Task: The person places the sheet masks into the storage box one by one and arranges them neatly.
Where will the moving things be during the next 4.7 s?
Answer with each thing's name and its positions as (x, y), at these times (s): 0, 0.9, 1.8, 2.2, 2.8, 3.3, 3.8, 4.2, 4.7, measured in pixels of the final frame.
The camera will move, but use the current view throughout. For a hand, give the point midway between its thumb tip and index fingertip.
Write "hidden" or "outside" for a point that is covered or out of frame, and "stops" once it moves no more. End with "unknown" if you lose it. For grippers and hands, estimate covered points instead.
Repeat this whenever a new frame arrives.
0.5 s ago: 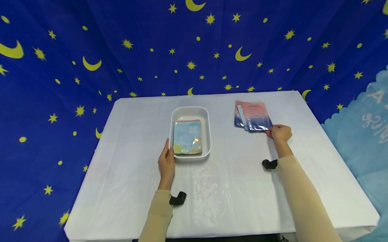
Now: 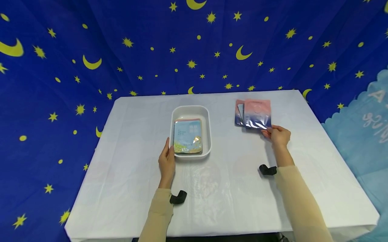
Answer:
pink and navy sheet mask packet: (258, 114) (208, 120) (191, 130) (190, 133) stops
light blue floral sheet mask packet: (241, 112) (241, 112) (241, 112) (241, 112) (241, 112) (241, 112) (255, 116) stops
right hand: (268, 127) (221, 135) (200, 142) (197, 142) (214, 131) (263, 115) (266, 122) (267, 126) (264, 126)

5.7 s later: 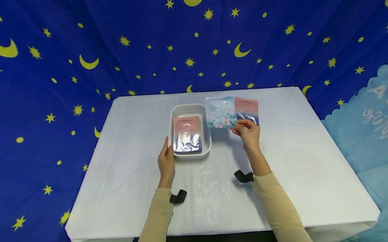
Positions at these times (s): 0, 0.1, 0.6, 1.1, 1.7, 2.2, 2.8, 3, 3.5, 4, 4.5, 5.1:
light blue floral sheet mask packet: (221, 112) (214, 114) (193, 124) (187, 132) (186, 135) stops
pink and navy sheet mask packet: (247, 111) (247, 111) (247, 111) (247, 111) (247, 111) (247, 111) (247, 112) (247, 112) (248, 112) (245, 109) (221, 111) hidden
right hand: (234, 124) (228, 124) (206, 131) (198, 136) (221, 124) (254, 111) (256, 121) (259, 124) (258, 123) (255, 121) (232, 126) unknown

